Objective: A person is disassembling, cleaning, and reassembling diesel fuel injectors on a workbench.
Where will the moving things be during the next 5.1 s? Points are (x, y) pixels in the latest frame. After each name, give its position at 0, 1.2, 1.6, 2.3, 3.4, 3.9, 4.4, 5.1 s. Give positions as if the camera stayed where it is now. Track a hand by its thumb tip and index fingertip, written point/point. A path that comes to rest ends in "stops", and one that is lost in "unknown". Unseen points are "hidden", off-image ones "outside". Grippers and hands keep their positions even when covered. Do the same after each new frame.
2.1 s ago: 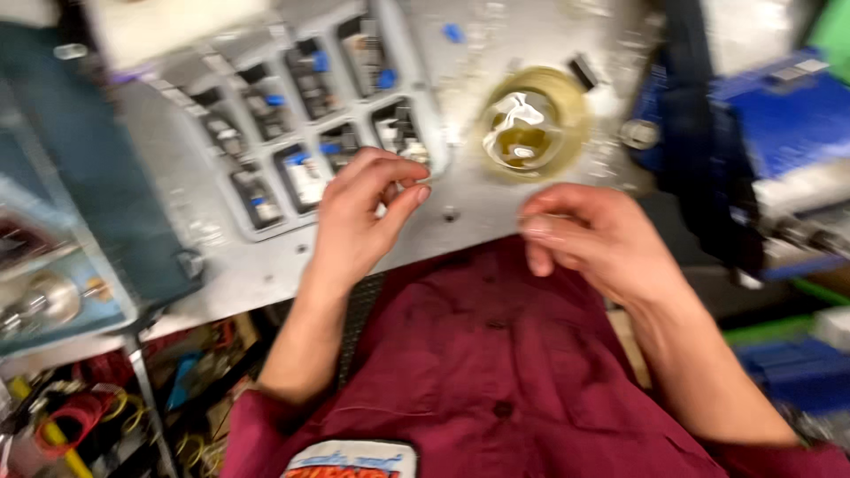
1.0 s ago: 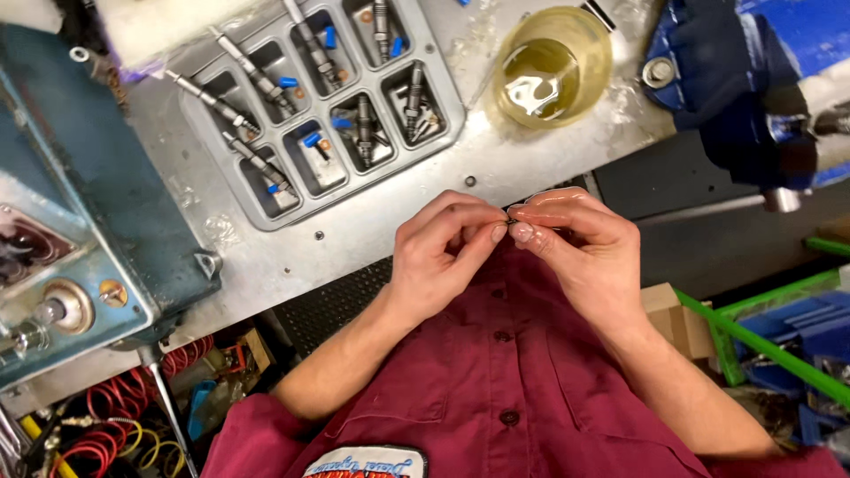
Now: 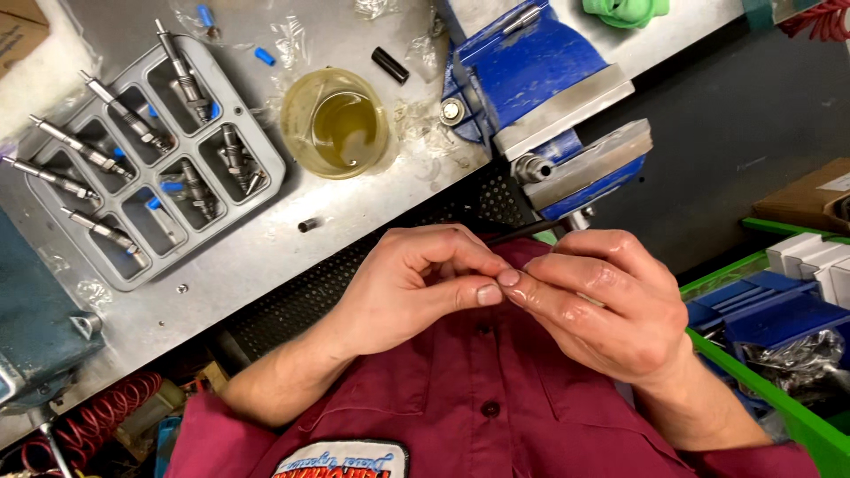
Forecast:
tiny metal shim washer: hidden (541, 234) (542, 176) hidden hidden hidden hidden hidden
left hand: (498, 296)/(504, 278) (528, 253)/(537, 241) (477, 222)/(491, 220) (481, 204)/(490, 200) (282, 257)/(284, 250) (171, 276)/(169, 271) (158, 213)/(152, 223) (352, 253)/(341, 200)
right hand: (508, 285)/(509, 279) (544, 229)/(551, 213) (547, 178)/(552, 160) (548, 186)/(558, 159) (591, 205)/(572, 187) unknown

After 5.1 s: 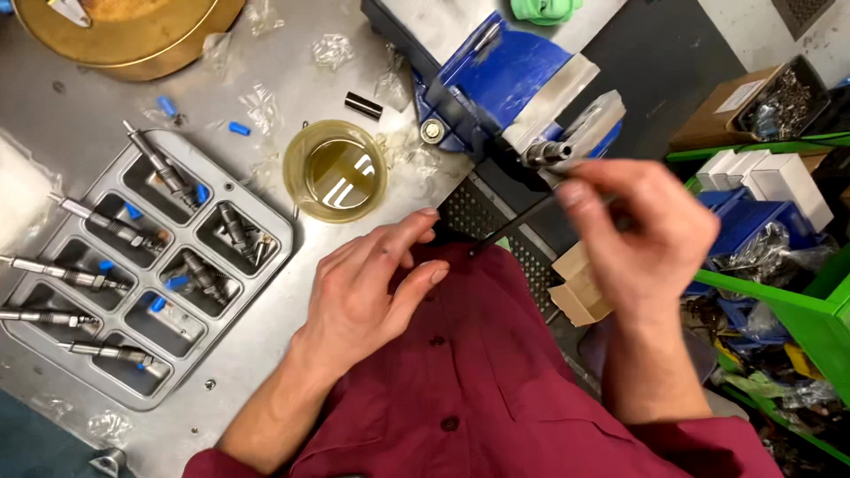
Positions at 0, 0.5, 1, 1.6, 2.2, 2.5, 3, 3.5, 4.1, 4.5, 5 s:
silver metal pick tool: (304, 159) (304, 159) (304, 159) (304, 159) (304, 159) (304, 159) (304, 159) (304, 159) (304, 159) (285, 183) (420, 148)
small black coil spring: (560, 173) (591, 146) (584, 145) (577, 144) (701, 111) (671, 101) (562, 233) (342, 325) hidden hidden hidden
left hand: (441, 264)/(426, 217) (469, 217)/(468, 203) (452, 215)/(451, 196) (444, 229)/(444, 212) (453, 224)/(448, 211) (463, 215)/(456, 205) (512, 245)/(503, 216) (353, 328)/(343, 316) (278, 325)/(281, 319) (273, 331)/(271, 316) (268, 326)/(280, 300)
right hand: (549, 185)/(554, 182) (593, 150)/(600, 145) (594, 139)/(593, 123) (574, 151)/(567, 141) (720, 114)/(743, 87) (698, 90)/(707, 81) (591, 236)/(586, 223) (388, 298)/(381, 295) (290, 221)/(281, 214) (288, 173)/(296, 176) (252, 14)/(287, 48)

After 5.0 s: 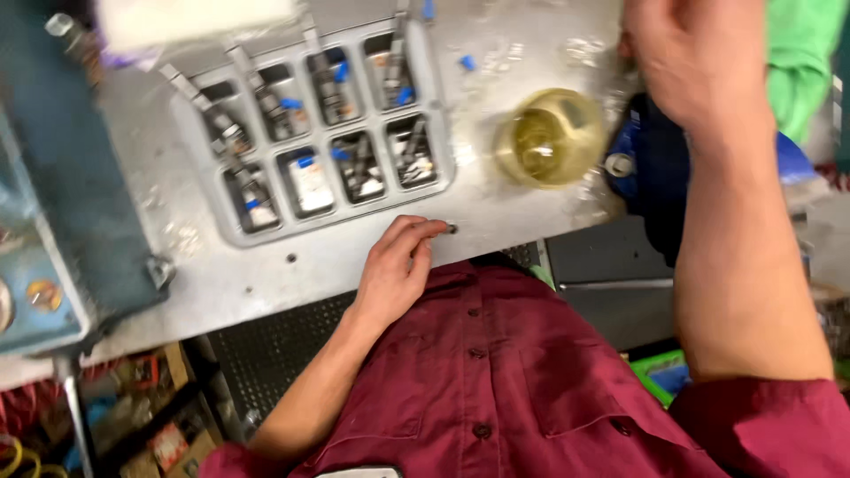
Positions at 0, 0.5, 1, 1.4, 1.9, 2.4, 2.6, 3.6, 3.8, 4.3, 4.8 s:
silver metal pick tool: (644, 174) outside outside outside outside outside outside outside outside outside outside
tiny metal shim washer: hidden hidden hidden hidden (842, 251) (843, 241) outside (838, 215) (824, 195) (836, 197) (838, 207)
left hand: (423, 241)/(445, 226) (641, 230)/(666, 225) (668, 236)/(691, 225) (676, 238)/(702, 226) (775, 256)/(779, 235) outside outside (832, 212)/(825, 216) (824, 203)/(817, 205) (832, 210)/(827, 202) (829, 215)/(821, 200)
right hand: outside/(647, 33) outside outside outside outside outside outside outside outside outside outside

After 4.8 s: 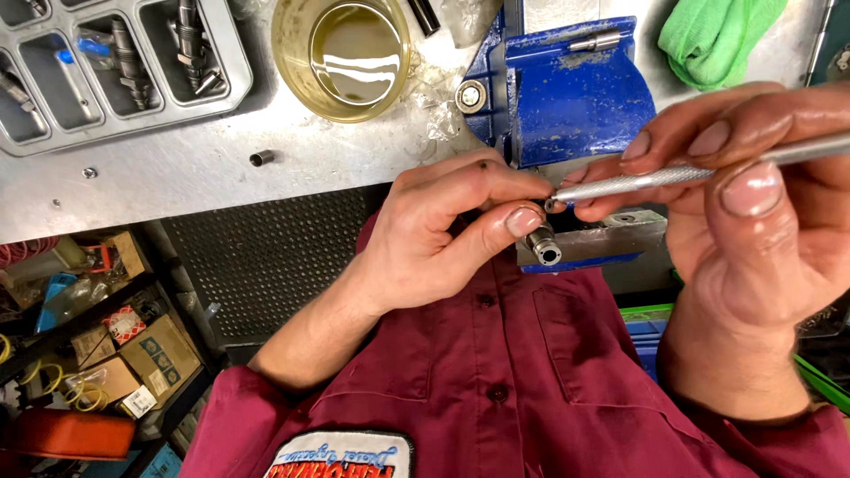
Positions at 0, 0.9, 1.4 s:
silver metal pick tool: (717, 167) (732, 240) (688, 334)
left hand: (531, 217)/(542, 190) (523, 195)/(542, 185) (454, 184)/(473, 186)
right hand: (741, 167)/(717, 145) (669, 245)/(658, 217) (615, 319)/(591, 293)

